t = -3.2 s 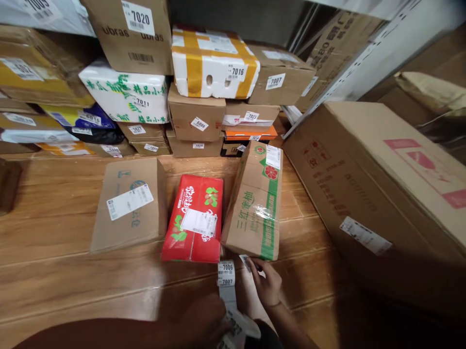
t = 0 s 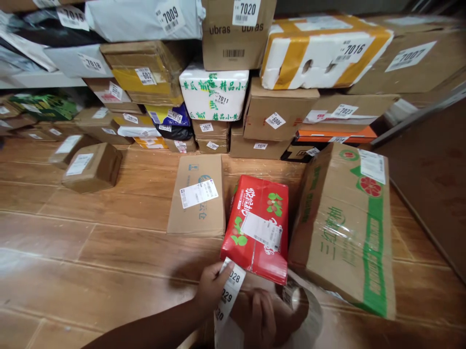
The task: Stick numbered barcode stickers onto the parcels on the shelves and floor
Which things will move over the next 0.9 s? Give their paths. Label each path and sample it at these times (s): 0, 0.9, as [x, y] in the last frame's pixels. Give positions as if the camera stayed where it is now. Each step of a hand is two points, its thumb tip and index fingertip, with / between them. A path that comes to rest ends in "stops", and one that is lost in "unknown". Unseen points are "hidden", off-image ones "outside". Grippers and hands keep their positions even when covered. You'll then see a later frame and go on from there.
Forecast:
strip of numbered barcode stickers: [227, 296] [217, 276]
barcode sticker 7029: [227, 296] [217, 273]
left hand: [233, 262]/[230, 283] [219, 249]/[217, 260]
right hand: [254, 291]/[249, 285] [225, 253]/[225, 251]

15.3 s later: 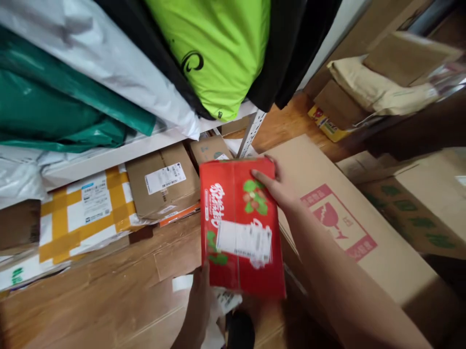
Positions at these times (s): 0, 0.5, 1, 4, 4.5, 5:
red printed box: [241, 228] [232, 173] [218, 162] stops
right hand: [256, 168]/[263, 159] [262, 189]/[263, 189] unknown

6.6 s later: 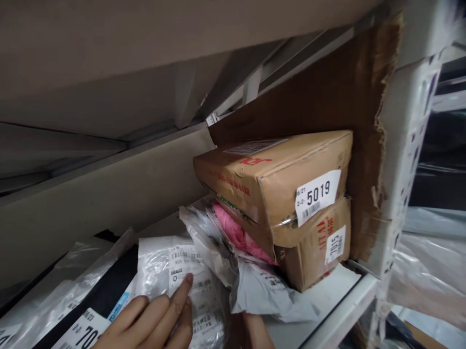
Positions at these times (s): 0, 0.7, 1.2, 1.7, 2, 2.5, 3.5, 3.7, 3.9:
small white plastic mailer: hidden hidden [159, 301] [162, 284] [168, 285] outside hidden hidden hidden

